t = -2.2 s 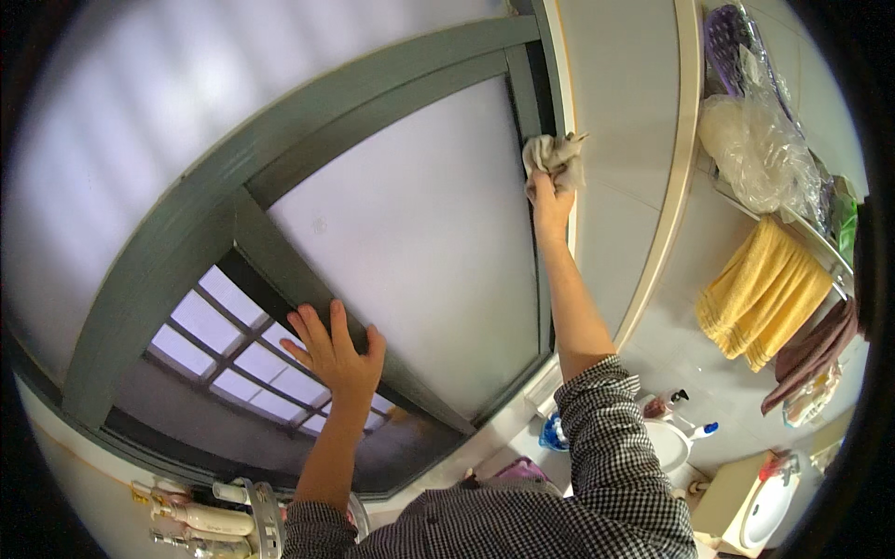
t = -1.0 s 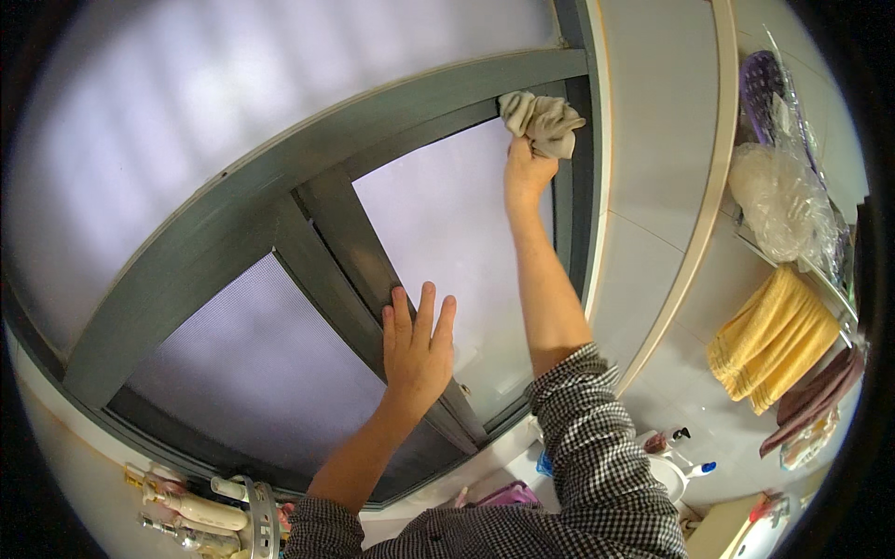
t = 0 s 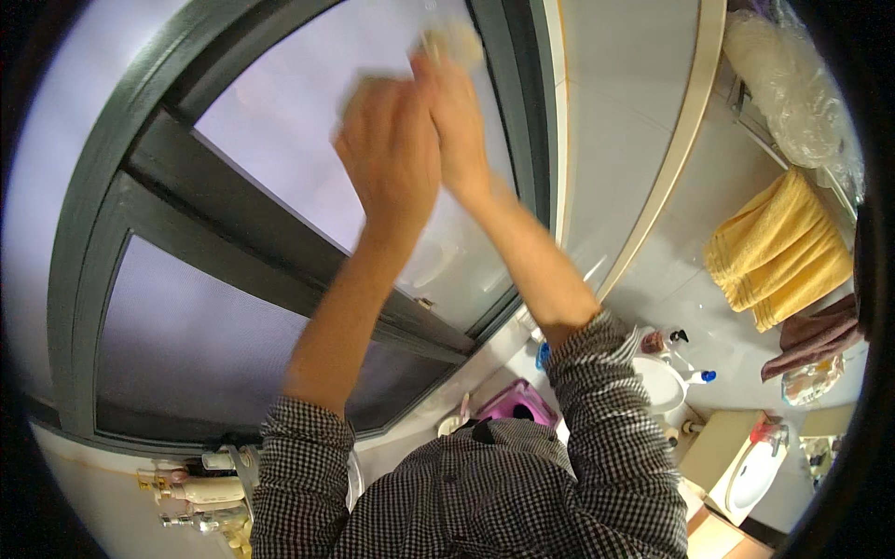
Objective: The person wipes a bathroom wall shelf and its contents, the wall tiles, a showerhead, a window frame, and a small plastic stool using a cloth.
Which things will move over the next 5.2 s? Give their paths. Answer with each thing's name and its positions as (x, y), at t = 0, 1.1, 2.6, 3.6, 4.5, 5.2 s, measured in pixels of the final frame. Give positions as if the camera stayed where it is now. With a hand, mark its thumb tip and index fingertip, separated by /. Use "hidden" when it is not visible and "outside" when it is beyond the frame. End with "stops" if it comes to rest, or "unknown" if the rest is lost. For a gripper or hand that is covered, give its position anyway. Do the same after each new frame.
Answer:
beige cleaning cloth: (445, 49) (388, 383) hidden hidden (75, 276) (153, 464)
frosted sliding window pane: (231, 335) (231, 335) (338, 245) (287, 268) stops
sliding mesh window screen: (217, 342) (217, 342) (217, 342) (217, 342) (238, 341) (288, 282)
left hand: (423, 116)/(426, 88) (360, 363)/(368, 361) unknown
right hand: (410, 114)/(407, 86) (414, 334)/(415, 293) (478, 234)/(497, 204) unknown

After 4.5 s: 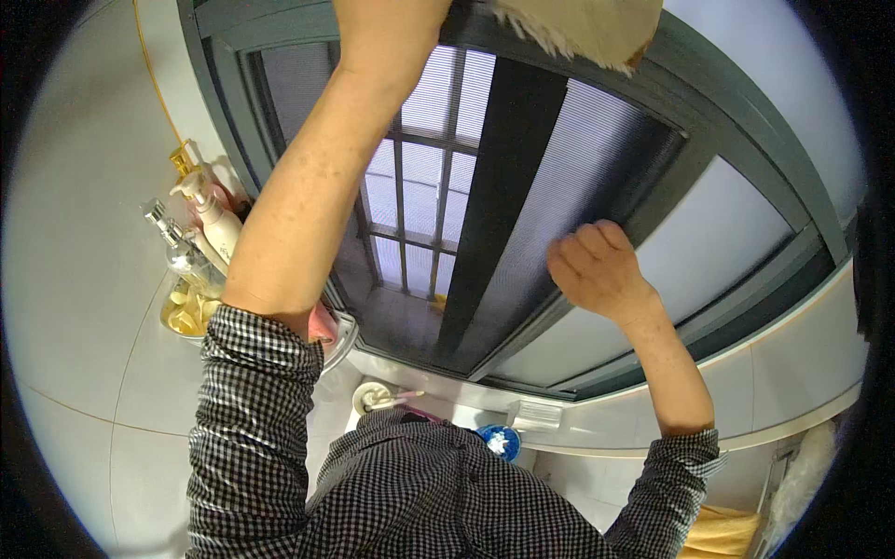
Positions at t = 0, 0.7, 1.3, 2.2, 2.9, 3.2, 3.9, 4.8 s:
beige cleaning cloth: (580, 28) (229, 161) outside (728, 56) hidden (727, 66) outside (365, 110)
sliding mesh window screen: (461, 210) (532, 228) (522, 262) stops
left hand: outside (255, 147)/(240, 142) (344, 8)/outside (398, 65)/(416, 61) (410, 56)/(429, 54) (420, 26)/(440, 23) outside (398, 90)/(394, 76)
right hand: (563, 263)/(559, 255) (634, 306)/(647, 308) (472, 82)/(435, 45) (387, 95)/(345, 48) (408, 94)/(365, 38) (414, 94)/(385, 40) (409, 86)/(367, 23) (470, 117)/(443, 67)

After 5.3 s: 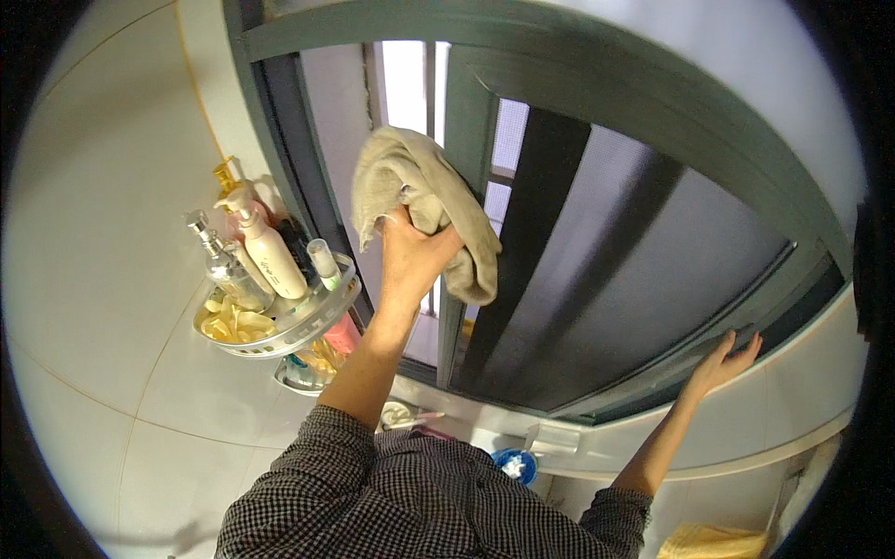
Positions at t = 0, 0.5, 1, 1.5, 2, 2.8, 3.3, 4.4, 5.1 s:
beige cleaning cloth: (424, 200) (354, 181) (285, 178) (464, 190) (594, 343) (775, 324) hidden (777, 153) (767, 135)
frosted sliding window pane: (636, 279) (636, 279) (636, 279) (636, 279) (604, 251) (550, 233) stops
sliding mesh window screen: (601, 266) (571, 251) (547, 251) stops
left hand: (465, 222)/(446, 189) (386, 181)/(354, 163) (300, 175)/(266, 159) (457, 206)/(429, 170) (593, 347)/(602, 319) (754, 256)/(762, 239) (771, 158)/(780, 132) (756, 129)/(790, 99) unknown
right hand: (737, 332)/(759, 333) (711, 333)/(733, 335) (579, 340)/(596, 335) (598, 349)/(621, 340) (675, 345)/(676, 351) (791, 349)/(799, 348) unknown

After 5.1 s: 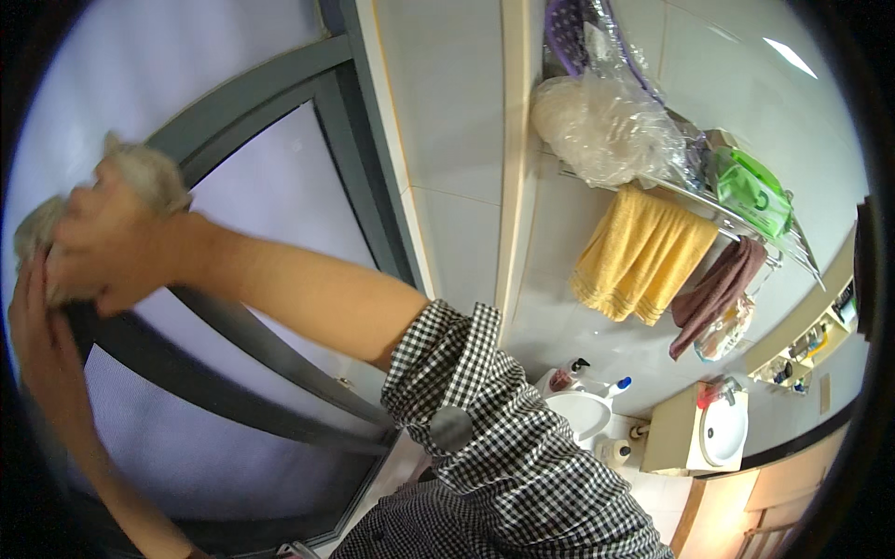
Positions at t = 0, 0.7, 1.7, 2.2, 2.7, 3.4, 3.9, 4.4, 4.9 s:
beige cleaning cloth: (126, 182) (474, 70) (508, 306) (519, 314) (513, 346) (492, 472) (489, 488) (385, 418) (387, 395)
right hand: (98, 288)/(70, 271) (441, 80)/(435, 67) (483, 323)/(478, 311) (488, 316)/(487, 303) (479, 338)/(473, 335) (494, 468)/(490, 459) (486, 482)/(482, 474) (381, 421)/(379, 397) (369, 410)/(368, 399)

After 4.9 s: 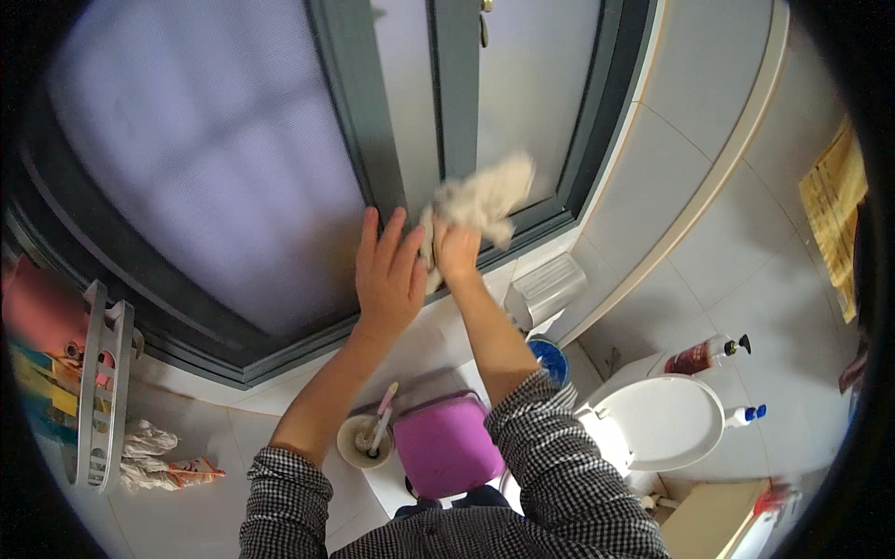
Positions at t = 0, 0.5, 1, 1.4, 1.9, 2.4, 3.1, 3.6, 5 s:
beige cleaning cloth: (478, 204) (535, 77) (506, 218) (377, 193) (428, 281) (246, 210) (409, 492) (403, 489) (456, 350)
left hand: (421, 257)/(418, 227) (493, 140)/(494, 99) (474, 151)/(480, 110) (361, 338)/(346, 309) (337, 401)/(320, 380) (322, 435)/(305, 420) (398, 484)/(403, 480) (393, 483)/(388, 478) (460, 374)/(438, 343)
right hand: (436, 210)/(444, 193) (491, 103)/(512, 78) (505, 221)/(517, 218) (345, 81)/(369, 36) (408, 292)/(405, 275) (251, 213)/(245, 183) (440, 468)/(443, 462) (478, 255)/(485, 238) (450, 342)/(446, 327)

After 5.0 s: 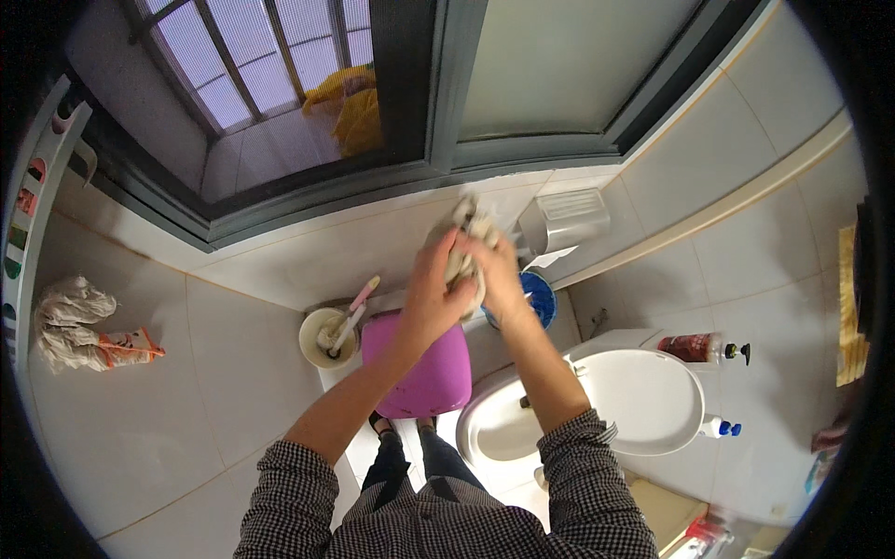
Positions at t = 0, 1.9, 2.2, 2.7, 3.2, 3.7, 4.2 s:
beige cleaning cloth: (468, 249) (532, 197) (474, 352) (478, 378) (457, 410) (397, 427) (479, 403)
purple plastic stool: (420, 366) (420, 366) (420, 366) (416, 372) (408, 400) stops
left hand: (466, 278)/(450, 235) (439, 204)/(450, 171) (381, 358)/(371, 342) (380, 395)/(372, 394) (365, 420)/(360, 416) (366, 425)/(358, 419) (358, 418)/(353, 413)
right hand: (465, 237)/(463, 220) (543, 186)/(548, 177) (484, 333)/(485, 329) (477, 360)/(476, 357) (460, 397)/(468, 390) (397, 442)/(385, 429) (466, 374)/(462, 376)

